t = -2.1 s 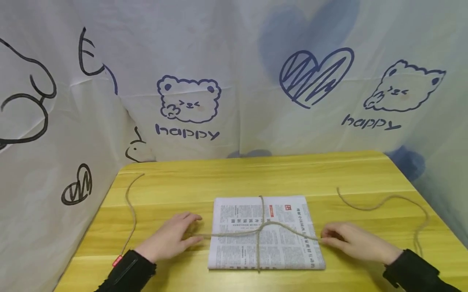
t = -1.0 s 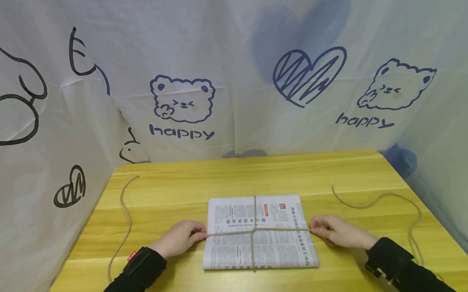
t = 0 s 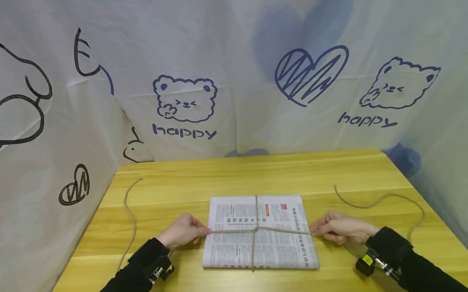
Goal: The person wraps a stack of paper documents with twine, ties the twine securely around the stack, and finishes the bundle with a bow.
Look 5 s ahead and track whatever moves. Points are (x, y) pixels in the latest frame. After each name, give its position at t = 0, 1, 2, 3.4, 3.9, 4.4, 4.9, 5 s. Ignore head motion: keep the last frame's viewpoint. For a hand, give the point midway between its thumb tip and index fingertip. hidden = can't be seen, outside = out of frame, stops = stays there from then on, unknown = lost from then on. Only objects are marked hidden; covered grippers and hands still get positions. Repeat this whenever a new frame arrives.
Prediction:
stack of folded newspapers: (260, 231) (261, 231) (264, 195) (263, 233) stops
length of brown twine: (256, 230) (256, 227) (258, 195) (258, 232) stops
left hand: (210, 230) (212, 229) (205, 196) (227, 197) (249, 197) (235, 196) (181, 224) (167, 224)
right hand: (307, 230) (302, 224) (310, 195) (299, 211) (296, 209) (304, 217) (347, 231) (355, 229)

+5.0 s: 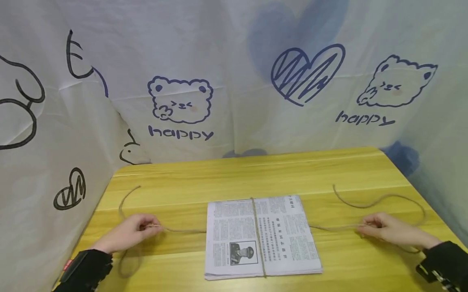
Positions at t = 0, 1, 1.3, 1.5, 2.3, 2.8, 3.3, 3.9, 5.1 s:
length of brown twine: (257, 233) (258, 233) (257, 233) (258, 232) (259, 232) (258, 231) (257, 227) (256, 225) (257, 219)
left hand: (165, 226) (180, 159) (256, 159) (291, 181) (267, 213) (268, 197) (266, 201) (244, 196) (231, 193)
right hand: (353, 228) (363, 225) unknown

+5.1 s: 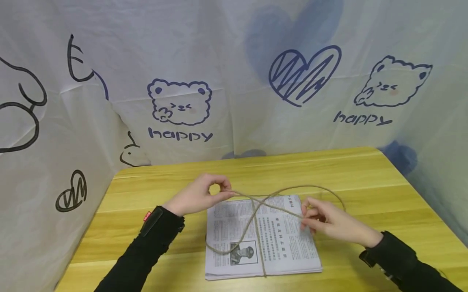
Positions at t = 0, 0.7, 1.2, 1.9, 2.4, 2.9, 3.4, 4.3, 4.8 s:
length of brown twine: (256, 219) (257, 232) (258, 234) (263, 227) (261, 227) (261, 227) (260, 228) (260, 221) (260, 222)
left hand: (230, 193) (173, 203) (195, 243) (188, 210) (189, 201) (156, 214) (156, 227) (178, 231) (137, 246)
right hand: (299, 216) (307, 199) (313, 196) unknown

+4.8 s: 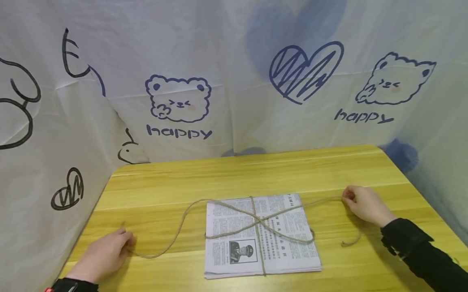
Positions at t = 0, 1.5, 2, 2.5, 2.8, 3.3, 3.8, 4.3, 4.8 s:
left hand: (136, 245) (195, 218) (201, 230) (219, 221) (235, 223) (245, 223) (250, 223) (241, 225) (237, 225)
right hand: (335, 197) (332, 198) (315, 197) (281, 227) (277, 232) (275, 234) (276, 235) (276, 235) (274, 224)

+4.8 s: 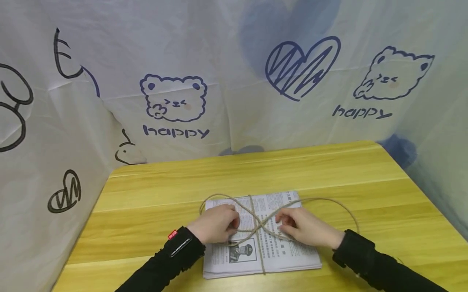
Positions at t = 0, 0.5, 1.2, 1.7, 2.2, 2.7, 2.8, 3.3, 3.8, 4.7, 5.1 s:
left hand: (236, 224) (249, 223) (274, 203) (249, 193) (227, 192) (174, 189) (161, 189) (120, 201) unknown
right hand: (273, 222) (275, 225) (291, 181) (301, 197) (313, 202) (333, 202) (336, 203) (353, 206) (332, 195) (288, 214) (301, 214)

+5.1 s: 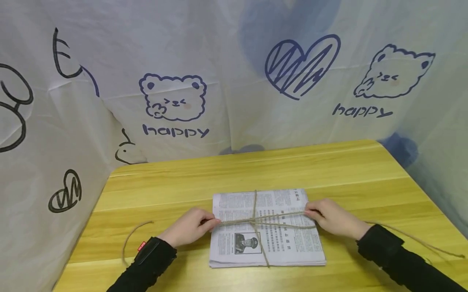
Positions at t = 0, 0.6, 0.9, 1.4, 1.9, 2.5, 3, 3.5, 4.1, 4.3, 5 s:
stack of folded newspapers: (265, 226) (265, 227) (265, 227) (265, 227) (267, 231) (263, 232) (257, 232) (260, 235) (257, 238) (256, 238) (266, 237)
left hand: (217, 222) (219, 195) (227, 187) (217, 232) (233, 276) (210, 217) (207, 243) (202, 224) (209, 213) (216, 219) (210, 218)
right hand: (301, 213) (299, 240) (287, 254) (295, 194) (276, 183) (300, 226) (293, 202) (310, 215) (312, 224) (304, 226) (313, 241)

